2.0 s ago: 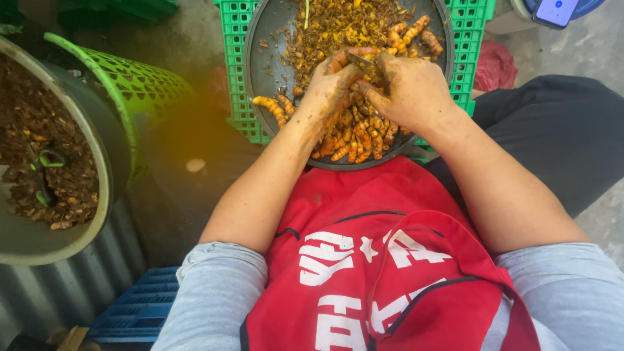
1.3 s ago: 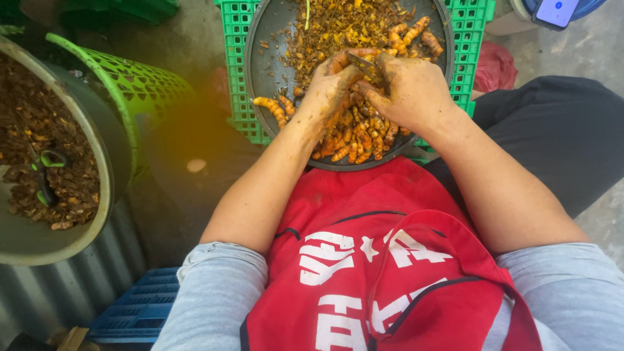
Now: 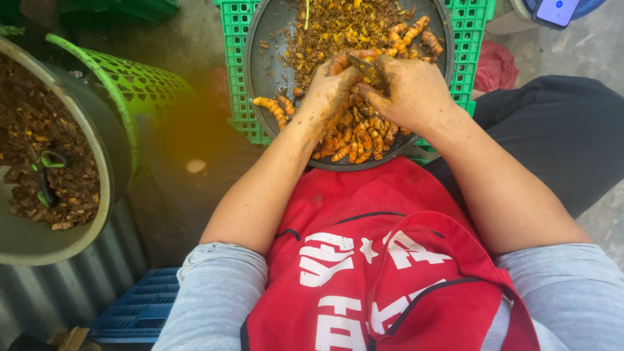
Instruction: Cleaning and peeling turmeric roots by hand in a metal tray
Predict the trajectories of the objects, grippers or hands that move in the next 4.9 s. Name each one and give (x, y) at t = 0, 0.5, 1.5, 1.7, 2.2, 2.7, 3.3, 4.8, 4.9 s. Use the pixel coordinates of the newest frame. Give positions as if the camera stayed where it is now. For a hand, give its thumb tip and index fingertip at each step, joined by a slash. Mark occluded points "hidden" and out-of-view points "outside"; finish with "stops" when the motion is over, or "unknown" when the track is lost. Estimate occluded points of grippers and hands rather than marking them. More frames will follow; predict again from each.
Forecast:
small knife with wooden handle: (367, 67) (365, 66) (366, 72) (363, 73) (376, 57) (379, 52) (373, 62) stops
small turmeric root: (359, 80) (358, 79) (354, 80) (355, 80) (361, 52) (363, 54) (366, 58) (368, 44) (368, 45)
left hand: (364, 77)/(374, 54) (362, 77)/(376, 55) (359, 78)/(372, 59) (361, 73)/(369, 60) (362, 55)/(365, 43) (363, 58)/(366, 43) (359, 59)/(368, 46) (364, 62)/(365, 30) (364, 63)/(365, 30)
right hand: (360, 87)/(386, 80) (361, 89)/(385, 79) (362, 92)/(373, 69) (360, 93)/(375, 79) (369, 61)/(386, 69) (372, 63)/(389, 54) (360, 80)/(390, 65) (375, 66)/(383, 12) (376, 65)/(380, 14)

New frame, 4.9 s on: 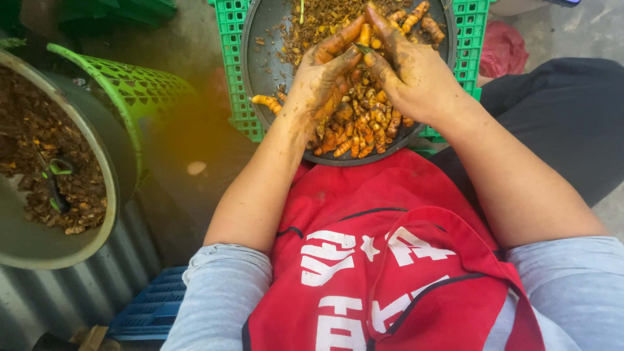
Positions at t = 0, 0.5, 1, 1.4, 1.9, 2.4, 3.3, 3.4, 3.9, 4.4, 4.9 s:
small knife with wooden handle: (371, 53) (373, 42) (381, 44) (382, 41) (381, 47) (382, 46) (380, 50) (381, 52) (387, 55) (507, 116) (499, 115)
small turmeric root: (365, 36) (366, 40) (369, 37) (369, 38) (365, 37) (365, 49) (364, 45) (364, 47) (359, 55) hidden hidden
left hand: (361, 55)/(361, 21) (360, 54)/(362, 23) (362, 55)/(365, 25) (359, 56)/(364, 28) (356, 47)/(363, 25) (359, 51)/(366, 30) (357, 52)/(362, 31) (356, 53)/(361, 32) (355, 52)/(358, 37) (345, 47)/(340, 44) (351, 47)/(349, 47)
right hand: (372, 57)/(374, 4) (376, 51)/(367, 8) (375, 48)/(369, 8) (377, 44)/(369, 11) (373, 50)/(372, 10) (375, 51)/(371, 7) (369, 56)/(365, 12) (369, 58)/(363, 13) (371, 56)/(373, 18) (387, 82)/(404, 87) (381, 102)/(395, 98)

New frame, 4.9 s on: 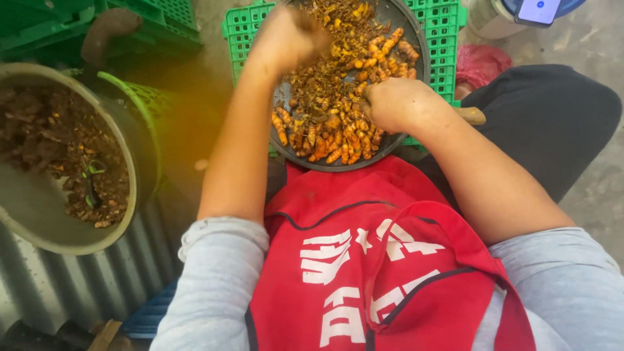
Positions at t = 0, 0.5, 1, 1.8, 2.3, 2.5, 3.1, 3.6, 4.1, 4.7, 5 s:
small knife with wooden handle: (466, 115) (482, 110) (377, 63) (371, 60) (363, 44) (353, 29) (353, 56) (352, 71) (352, 59) (357, 37) (353, 43)
long turmeric root: (390, 43) (390, 43) (390, 43) (400, 41) (336, 57) (339, 51) (329, 51) (338, 52) (331, 49) (334, 52) (332, 54)
left hand: (329, 59)/(328, 59) (324, 45)/(316, 29) (372, 84)/(370, 48) (404, 47)/(403, 34) (331, 49)/(334, 37) (333, 44)/(341, 31) (324, 41)/(337, 28) (333, 49)/(344, 34) (326, 41)/(333, 29) stops
right hand: (360, 106)/(376, 104) (366, 91)/(384, 93) (383, 71)/(400, 69) (377, 68)/(387, 62) (364, 53)/(376, 59) (352, 44)/(371, 42) (337, 75)/(360, 59) (336, 80)/(363, 75) (338, 74)/(351, 73) (334, 80)/(359, 46) (332, 81)/(368, 64)

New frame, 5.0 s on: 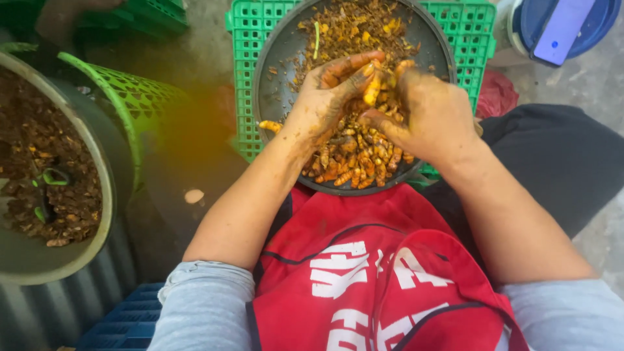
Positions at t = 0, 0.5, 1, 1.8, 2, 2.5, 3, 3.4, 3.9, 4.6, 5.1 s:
small knife with wooden handle: (392, 74) (473, 128) (472, 125) (474, 120) (473, 125) (459, 127) (404, 107) (388, 165) (397, 157) (419, 139) (407, 157)
long turmeric root: (372, 86) (371, 84) (374, 85) (372, 83) (372, 90) (364, 91) (352, 109) (363, 158) (372, 155) (394, 141) (380, 153)
left hand: (371, 77)/(380, 56) (370, 75)/(376, 57) (371, 78)/(377, 60) (366, 79)/(376, 60) (367, 81)/(374, 62) (361, 79)/(366, 64) (349, 104)/(350, 79) (360, 149)/(359, 126) (365, 151)/(361, 126) (384, 143)/(379, 118) (370, 144)/(373, 118)
right hand: (364, 113)/(404, 98) (363, 110)/(395, 89) (362, 114)/(394, 106) (360, 112)/(398, 103) (358, 113)/(398, 93) (352, 116)/(380, 109) (389, 113)/(382, 121) (371, 168)/(363, 119) (383, 167)/(375, 129) (403, 143)/(385, 120) (392, 161)/(380, 116)

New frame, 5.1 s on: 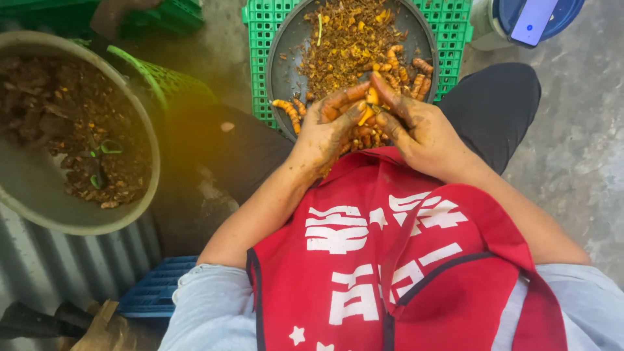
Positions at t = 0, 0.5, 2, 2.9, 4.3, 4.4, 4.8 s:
small knife with wooden handle: (390, 110) (394, 101) (386, 111) (400, 94) (454, 115) stops
long turmeric root: (370, 105) (375, 113) (372, 120) (360, 115) (350, 113) stops
left hand: (364, 106)/(367, 87) (365, 117)/(373, 97) (365, 125)/(366, 109) (352, 116)/(361, 91) (341, 105)/(344, 94) (339, 107)/(345, 92) (341, 107)/(353, 90)
right hand: (379, 115)/(370, 80) (391, 108)/(381, 78) (386, 118)/(372, 91) (395, 102)/(400, 123) (349, 135)/(380, 124) (349, 137)/(379, 123) (346, 138)/(381, 116)

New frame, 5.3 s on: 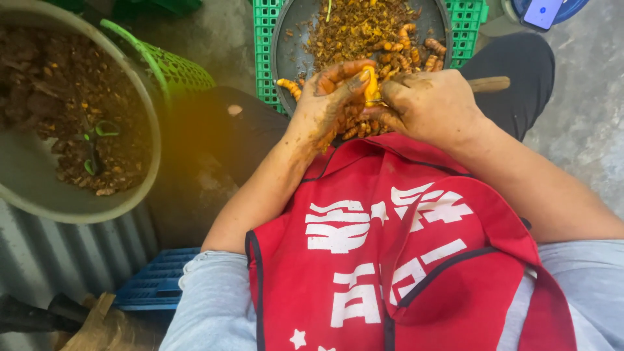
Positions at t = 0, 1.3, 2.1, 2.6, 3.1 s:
small knife with wooden handle: (482, 85) (481, 87) (406, 93) (377, 84) (383, 82)
long turmeric root: (371, 85) (373, 80) (363, 73) (373, 67) (377, 72)
left hand: (365, 78)/(371, 64) (363, 79)/(375, 61) (353, 77)/(363, 57) (365, 78)/(371, 51) (369, 82)/(377, 56)
right hand: (365, 113)/(400, 97) (368, 110)/(403, 97) (401, 98)/(392, 83) (389, 94)/(402, 30) (388, 94)/(390, 41)

